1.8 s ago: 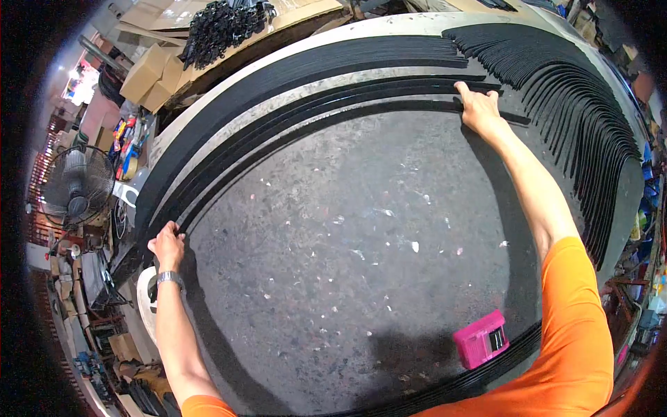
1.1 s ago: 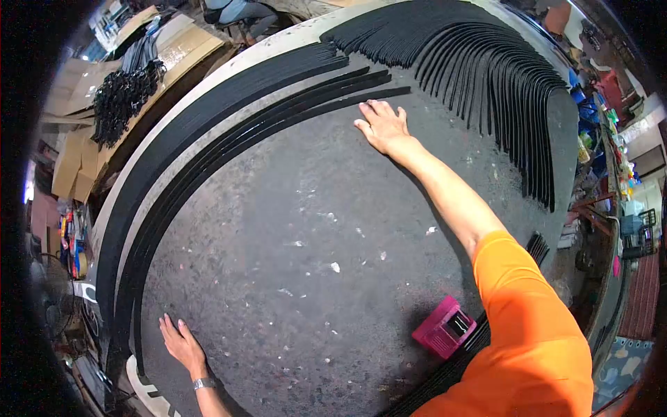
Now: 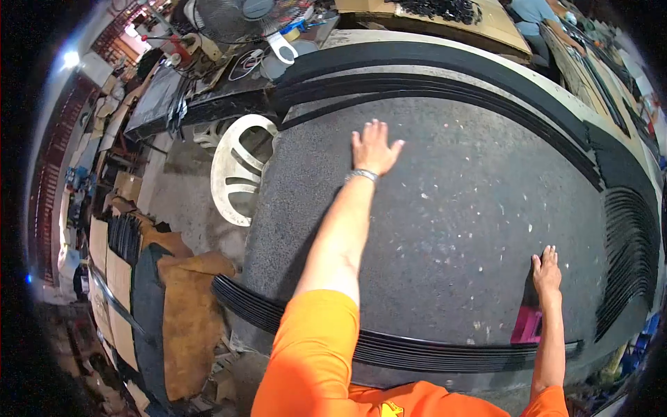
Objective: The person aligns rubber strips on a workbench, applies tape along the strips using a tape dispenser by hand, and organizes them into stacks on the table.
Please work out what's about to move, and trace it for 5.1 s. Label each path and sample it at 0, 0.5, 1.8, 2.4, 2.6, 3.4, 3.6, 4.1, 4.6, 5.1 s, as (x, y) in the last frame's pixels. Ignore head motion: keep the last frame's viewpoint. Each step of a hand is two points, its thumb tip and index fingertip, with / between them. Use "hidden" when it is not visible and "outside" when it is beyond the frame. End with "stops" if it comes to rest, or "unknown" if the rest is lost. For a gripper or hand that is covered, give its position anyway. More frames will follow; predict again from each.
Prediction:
long black rubber strip: (464, 99) (461, 101) (484, 107) stops
long black rubber strip: hidden hidden hidden (520, 349) (519, 349) (526, 353) (509, 348) (493, 352) (474, 331) (501, 327)
left hand: (396, 141)/(378, 122) (330, 119)/(313, 109) (441, 299)/(415, 281) (506, 355)/(503, 343) (504, 356)/(502, 347) (511, 356)/(508, 352) (513, 354)/(510, 350) (462, 349)/(469, 334) (454, 337)/(471, 328) (484, 331)/(502, 324)
right hand: (537, 256)/(550, 246) (536, 257)/(551, 247) (537, 384)/(543, 376) (561, 365)/(566, 359) (561, 351)/(565, 344) (573, 349)/(575, 346) (576, 343)/(579, 336) (544, 362)/(548, 360) (513, 341)/(516, 343) (534, 337)/(538, 334)

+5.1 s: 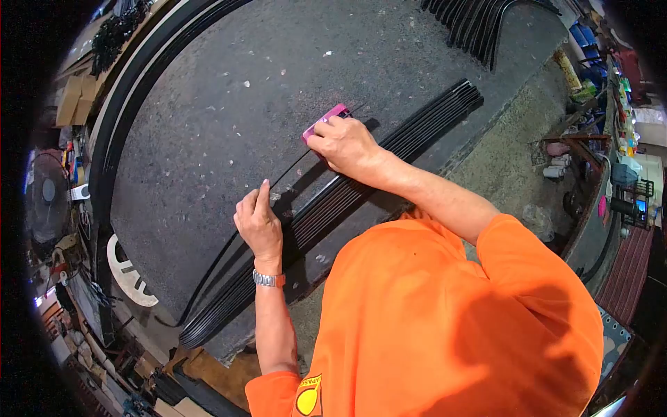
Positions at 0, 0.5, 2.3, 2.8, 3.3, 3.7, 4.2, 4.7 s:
long black rubber strip: (276, 182) (263, 195) (453, 77) (503, 75) (541, 78) (540, 68) (212, 179) (194, 289)
left hand: (261, 205)/(263, 184) (248, 219)/(250, 198) (334, 132)/(327, 129) unknown
right hand: (324, 150)/(318, 146) (307, 168)/(305, 165) (550, 71)/(550, 66) unknown

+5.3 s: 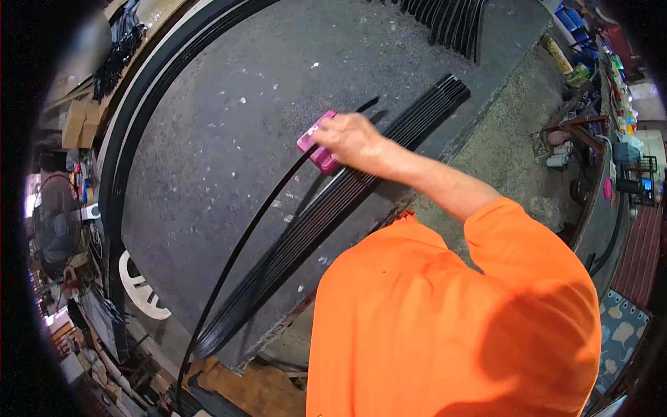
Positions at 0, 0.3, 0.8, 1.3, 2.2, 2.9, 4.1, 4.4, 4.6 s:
long black rubber strip: (235, 255) (262, 215) (316, 140) (376, 95) (493, 65) (399, 106) (222, 121) stops
left hand: (196, 382)/(194, 386) (202, 392)/(203, 399) (210, 329)/(208, 336) (238, 259)/(234, 266) (374, 102)/(369, 102) (194, 171)/(186, 170) (194, 288)/(194, 286) (241, 255)/(220, 262) (249, 252)/(225, 260)
right hand: (330, 145)/(324, 140) (386, 98)/(383, 93) (468, 57)/(469, 53) (533, 61)/(533, 56) (630, 137)/(634, 142) (616, 86)/(618, 81) (378, 90)/(376, 77) (377, 110)/(373, 92) (377, 109)/(373, 92)

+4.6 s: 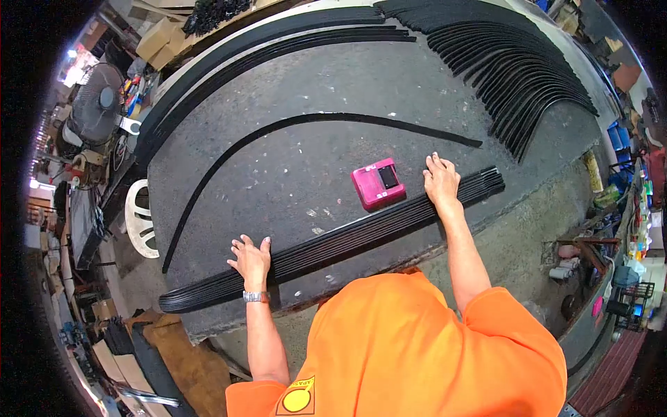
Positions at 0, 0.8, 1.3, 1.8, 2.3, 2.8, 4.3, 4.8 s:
long black rubber strip: (292, 121) (292, 121) (292, 121) (292, 121) (292, 121) (292, 121) (292, 121) (200, 163)
left hand: (268, 242)/(242, 238) (259, 243)/(246, 241) (178, 284)/(164, 282) (174, 277)/(163, 275) (181, 280)/(172, 280) (187, 279)/(179, 282) (168, 277)/(150, 270) (168, 266)/(155, 251)
right hand: (426, 173)/(429, 158) (321, 213)/(315, 198) (281, 229)/(281, 208) (284, 228)/(284, 206) (280, 230)/(282, 209) (276, 234)/(280, 215) (295, 239)/(285, 221) (197, 253)/(184, 233)

